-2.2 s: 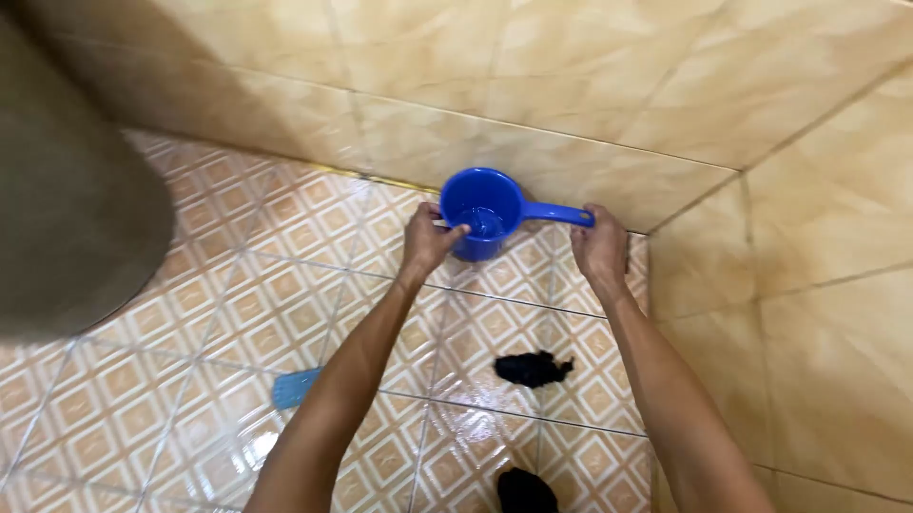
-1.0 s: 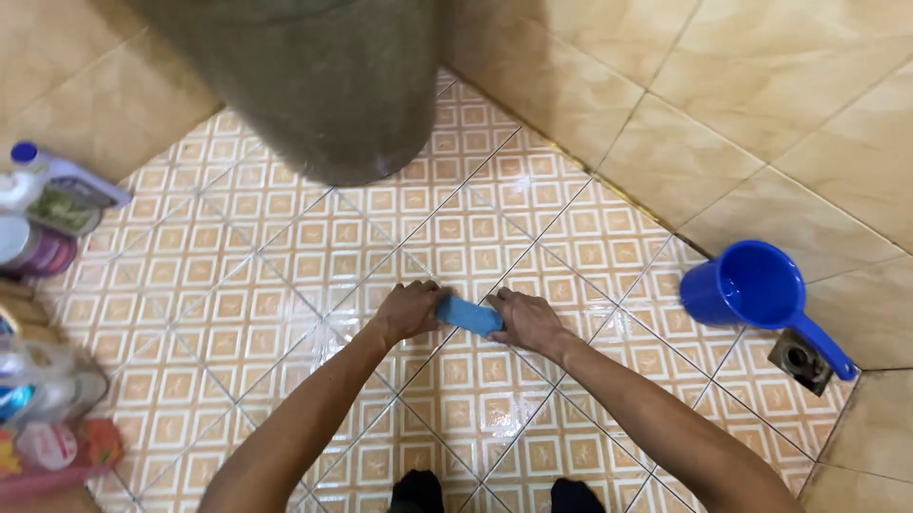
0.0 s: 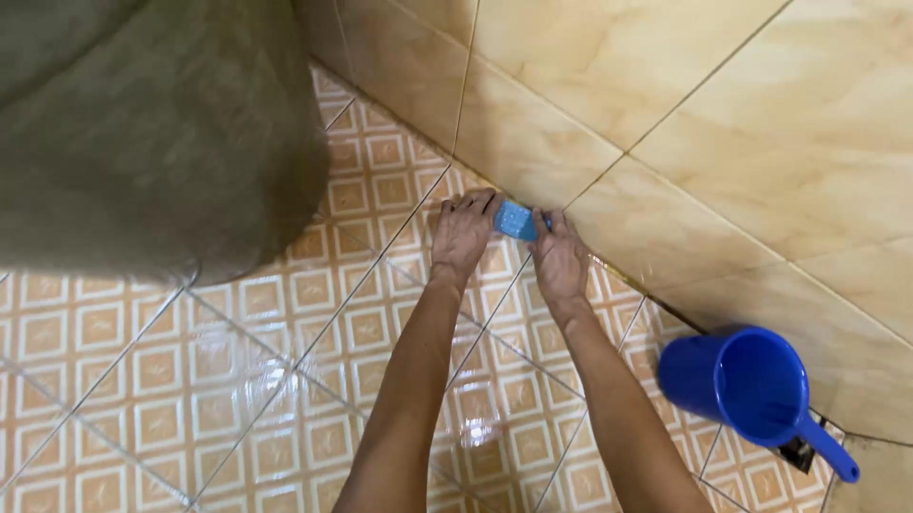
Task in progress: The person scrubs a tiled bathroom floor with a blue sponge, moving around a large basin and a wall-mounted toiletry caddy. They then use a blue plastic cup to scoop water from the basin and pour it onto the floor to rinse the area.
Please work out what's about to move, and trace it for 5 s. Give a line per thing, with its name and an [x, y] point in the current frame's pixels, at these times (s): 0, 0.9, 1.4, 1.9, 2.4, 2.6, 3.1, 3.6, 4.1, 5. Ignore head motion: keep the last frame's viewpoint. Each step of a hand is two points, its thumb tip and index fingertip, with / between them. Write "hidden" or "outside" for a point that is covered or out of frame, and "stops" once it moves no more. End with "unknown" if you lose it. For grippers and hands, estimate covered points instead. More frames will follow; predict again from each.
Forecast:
blue scrubbing sponge: [518, 221] [401, 497] [428, 239] [425, 186] [396, 414] outside [359, 272] [368, 189] [339, 402] [278, 311]
left hand: [485, 224]/[499, 199] outside/[370, 476] [397, 240]/[401, 224] [399, 191]/[402, 180] [370, 415]/[369, 393] outside/[348, 482] [342, 282]/[343, 269] [367, 219]/[363, 185] [312, 424]/[328, 403] [261, 326]/[270, 313]
right hand: [530, 244]/[535, 210] [430, 512]/[417, 472] [447, 259]/[446, 231] [456, 180]/[450, 184] [420, 426]/[411, 397] outside/[387, 501] [372, 297]/[377, 265] [385, 214]/[393, 187] [365, 421]/[354, 386] [291, 333]/[282, 293]

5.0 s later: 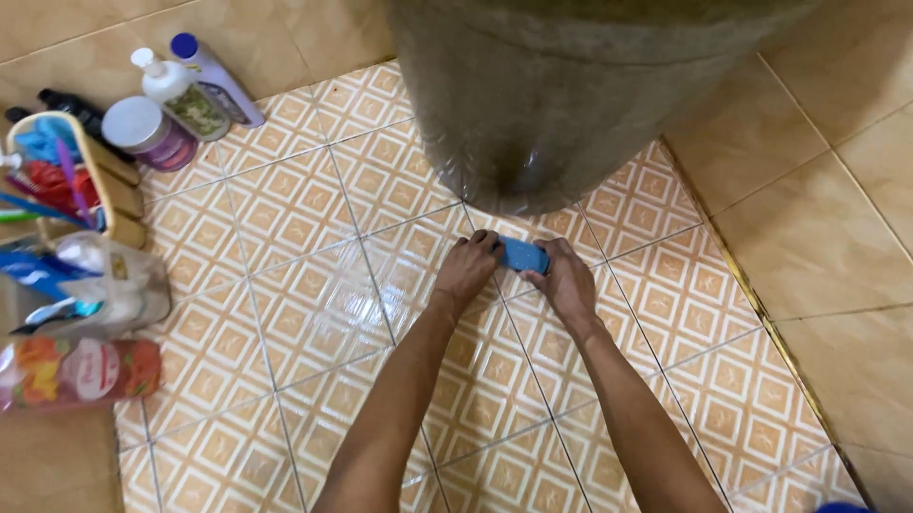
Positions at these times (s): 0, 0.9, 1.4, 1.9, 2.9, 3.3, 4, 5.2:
blue scrubbing sponge: [522, 255] [450, 426] [430, 349] [452, 222] [397, 371] [406, 222] [393, 314] [374, 192]
left hand: [489, 259]/[500, 253] [422, 453]/[423, 422] [412, 374]/[413, 348] [429, 235]/[436, 219] [372, 397]/[377, 368] [397, 244]/[393, 218] [378, 338]/[380, 304] [362, 212]/[355, 189]
right hand: [525, 276]/[535, 244] [463, 455]/[459, 410] [448, 369]/[443, 340] [457, 238]/[465, 214] [418, 389]/[411, 360] [431, 228]/[420, 207] [415, 328]/[400, 299] [400, 197]/[389, 176]

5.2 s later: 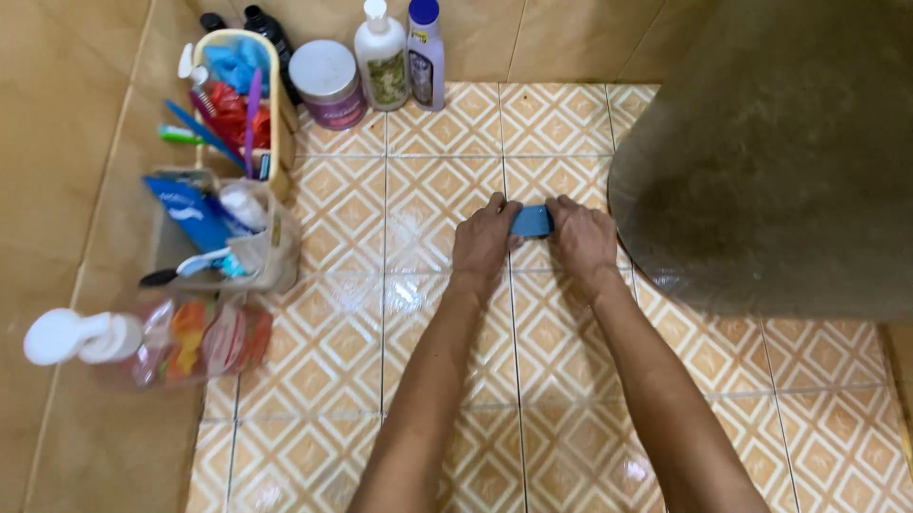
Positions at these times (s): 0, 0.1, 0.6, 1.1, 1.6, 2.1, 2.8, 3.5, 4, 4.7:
blue scrubbing sponge: [531, 221] [542, 201] [536, 235] [459, 472] [442, 470] [484, 208] [455, 299] [413, 457] [413, 226] [406, 328]
left hand: [516, 241]/[518, 214] [530, 218]/[529, 191] [527, 253]/[529, 221] [440, 505]/[440, 456] [426, 504]/[422, 462] [458, 223]/[465, 196] [437, 316]/[440, 285] [400, 486]/[394, 449] [393, 239]/[396, 209] [374, 335]/[387, 317]
right hand: [552, 234]/[548, 206] [557, 211]/[559, 192] [565, 222]/[561, 224] [480, 494]/[466, 444] [463, 497]/[446, 446] [489, 226]/[495, 191] [471, 315]/[466, 278] [431, 486]/[418, 437] [411, 246]/[420, 209] [416, 351]/[414, 314]

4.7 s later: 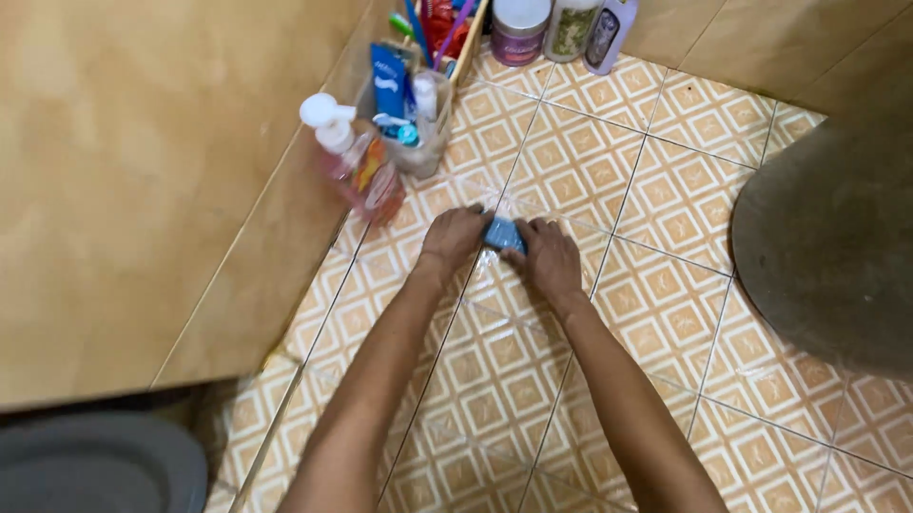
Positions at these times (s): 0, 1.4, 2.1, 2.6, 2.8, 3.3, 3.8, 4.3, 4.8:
blue scrubbing sponge: [504, 235] [504, 154] [445, 339] [404, 349] [409, 289] [419, 230] [378, 352] [361, 336] [384, 231]
left hand: [474, 233]/[490, 223] [480, 170]/[500, 129] [411, 351]/[429, 322] [376, 362]/[385, 345] [383, 304]/[396, 280] [396, 247]/[408, 219] [347, 369]/[364, 347] [332, 350]/[345, 335] [364, 238]/[372, 225]
right hand: [507, 253]/[516, 225] [500, 169]/[523, 148] [453, 365]/[455, 328] [408, 371]/[414, 338] [411, 311]/[423, 280] [422, 247]/[433, 220] [382, 379]/[387, 341] [370, 357]/[371, 324] [384, 252]/[396, 222]

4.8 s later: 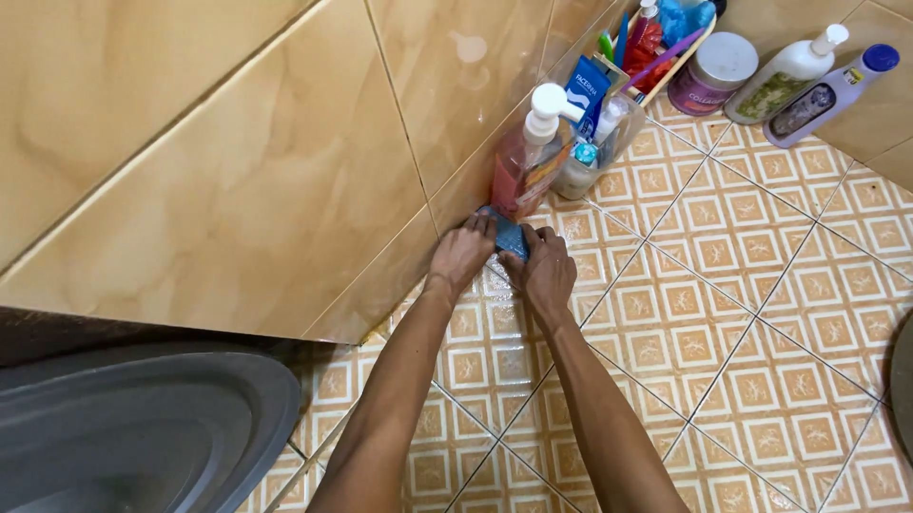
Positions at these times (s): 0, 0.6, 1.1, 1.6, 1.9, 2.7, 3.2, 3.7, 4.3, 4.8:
blue scrubbing sponge: [506, 234] [432, 346] [514, 373] [437, 389] [370, 450] [561, 387] [655, 504] [482, 355] [693, 371] [710, 478]
left hand: [483, 234]/[493, 224] [400, 349]/[411, 342] [487, 382]/[496, 361] [405, 401]/[412, 379] [344, 471]/[341, 445] [529, 395]/[538, 370] outside/[636, 475] [463, 375]/[463, 346] [661, 374]/[676, 351] [686, 491]/[698, 453]
right hand: [503, 255]/[522, 228] [440, 372]/[445, 339] [519, 400]/[528, 363] [447, 408]/[443, 370] [381, 475]/[369, 435] [572, 416]/[570, 372] outside/[667, 486] [493, 378]/[495, 338] [700, 399]/[710, 362] [715, 506]/[727, 461]

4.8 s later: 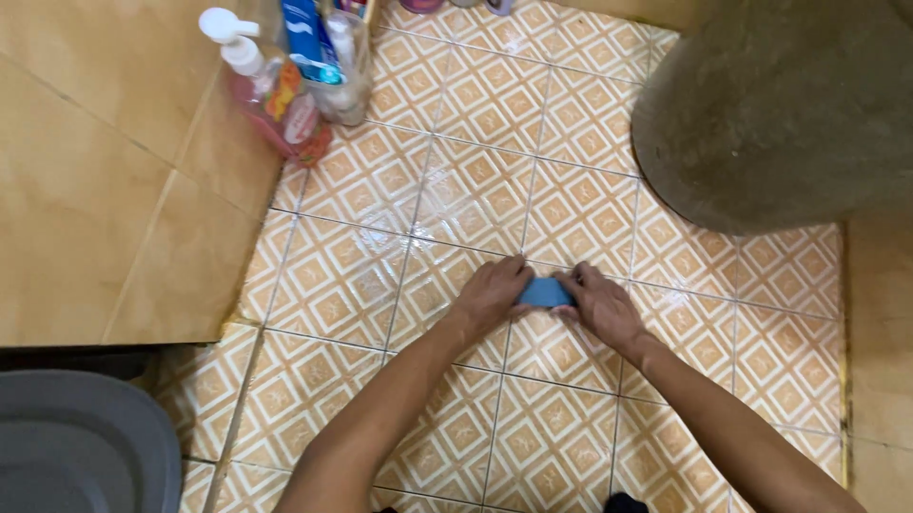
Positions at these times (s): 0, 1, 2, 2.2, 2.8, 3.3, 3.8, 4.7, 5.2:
blue scrubbing sponge: [545, 292] [579, 228] [407, 260] [427, 270] [623, 330] [347, 308] [474, 259] [579, 119] [550, 150]
left hand: [531, 311]/[529, 279] [551, 229]/[559, 212] [390, 279]/[391, 248] [411, 289]/[411, 258] [595, 340]/[607, 311] [337, 329]/[326, 301] [453, 274]/[454, 246] [561, 139]/[572, 108] [525, 159]/[539, 141]
right hand: [556, 310]/[554, 275] [592, 247]/[597, 217] [422, 279]/[421, 247] [440, 291]/[442, 258] [627, 350]/[632, 317] [362, 326]/[356, 289] [484, 278]/[485, 245] [577, 142]/[593, 125] [551, 170]/[567, 153]

